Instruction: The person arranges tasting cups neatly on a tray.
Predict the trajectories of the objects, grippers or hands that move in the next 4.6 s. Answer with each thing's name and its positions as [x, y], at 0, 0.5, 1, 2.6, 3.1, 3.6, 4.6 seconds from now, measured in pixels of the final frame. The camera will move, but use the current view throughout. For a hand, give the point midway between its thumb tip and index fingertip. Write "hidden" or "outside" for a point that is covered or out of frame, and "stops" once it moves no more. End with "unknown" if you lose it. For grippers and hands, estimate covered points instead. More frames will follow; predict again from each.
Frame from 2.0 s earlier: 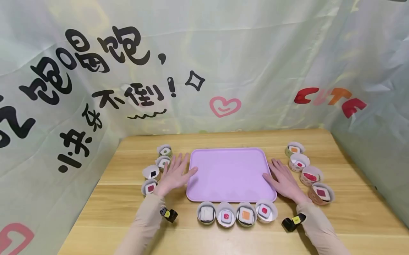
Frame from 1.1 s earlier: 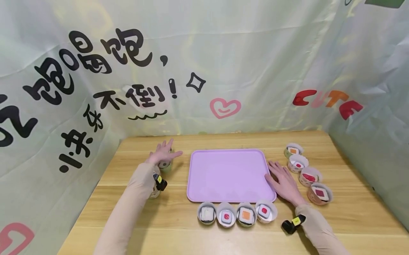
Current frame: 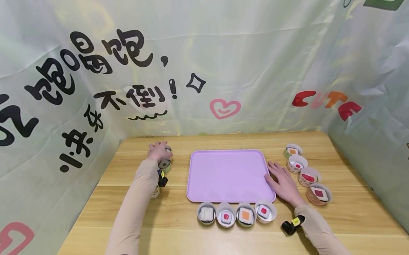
tasting cup with green-centered sushi: [166, 152] [165, 152] [166, 152] [167, 148] [174, 146] [182, 147] [191, 149]
left hand: [171, 148] [170, 149] [171, 149] [172, 146] [180, 146] [187, 145] [198, 148]

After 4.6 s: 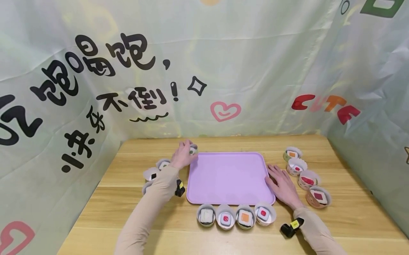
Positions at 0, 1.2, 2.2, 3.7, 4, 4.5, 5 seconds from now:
tasting cup with green-centered sushi: [192, 151] [198, 155] [198, 158] [201, 157] stops
left hand: [198, 150] [203, 155] [203, 158] [207, 157] [206, 157] [199, 156] [191, 155]

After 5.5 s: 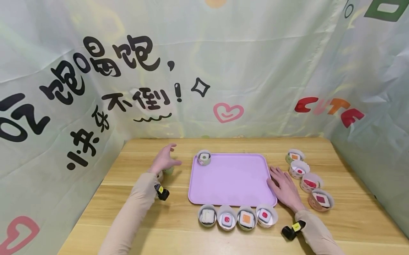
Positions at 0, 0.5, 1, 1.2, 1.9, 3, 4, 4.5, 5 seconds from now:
tasting cup with green-centered sushi: [167, 169] [167, 169] [167, 169] [167, 169] [167, 166] [168, 166] [168, 165] [169, 160] [171, 155]
left hand: [182, 154] [175, 157] [174, 162] [175, 164] [175, 165] [173, 167] [173, 168] [174, 159] [176, 154]

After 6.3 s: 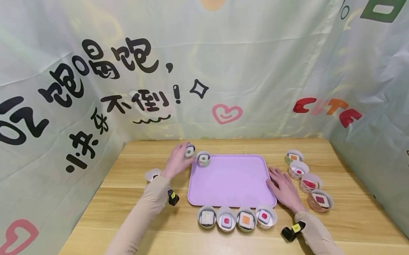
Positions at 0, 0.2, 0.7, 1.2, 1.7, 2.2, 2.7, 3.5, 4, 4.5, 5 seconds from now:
tasting cup with green-centered sushi: [189, 152] [194, 150] [205, 150] [215, 153] [219, 156] stops
left hand: [196, 150] [201, 149] [212, 150] [220, 152] [225, 156] [227, 159] [225, 160] [224, 159] [224, 158] [223, 158] [217, 157]

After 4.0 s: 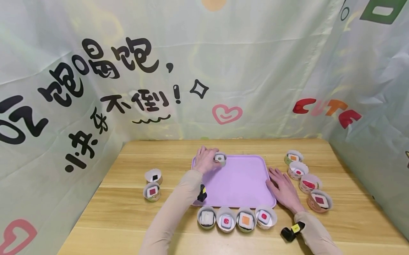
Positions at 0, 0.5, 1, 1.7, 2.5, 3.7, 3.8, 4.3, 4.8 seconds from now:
left hand: [224, 158] [222, 158] [217, 158] [207, 159] [181, 162] [167, 173] [166, 174] [164, 177] [164, 179]

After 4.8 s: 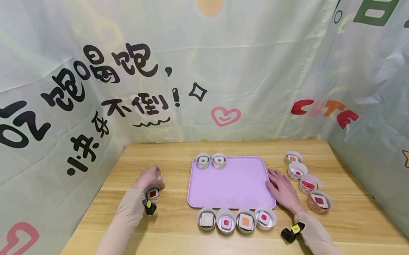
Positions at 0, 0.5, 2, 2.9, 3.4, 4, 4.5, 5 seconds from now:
tasting cup with black-centered sushi: [155, 177] [155, 176] [159, 169] [167, 161] [173, 158] [187, 158] [200, 161] [213, 165]
left hand: [164, 181] [163, 181] [163, 168] [173, 159] [180, 158] [194, 158] [207, 161] [219, 166]

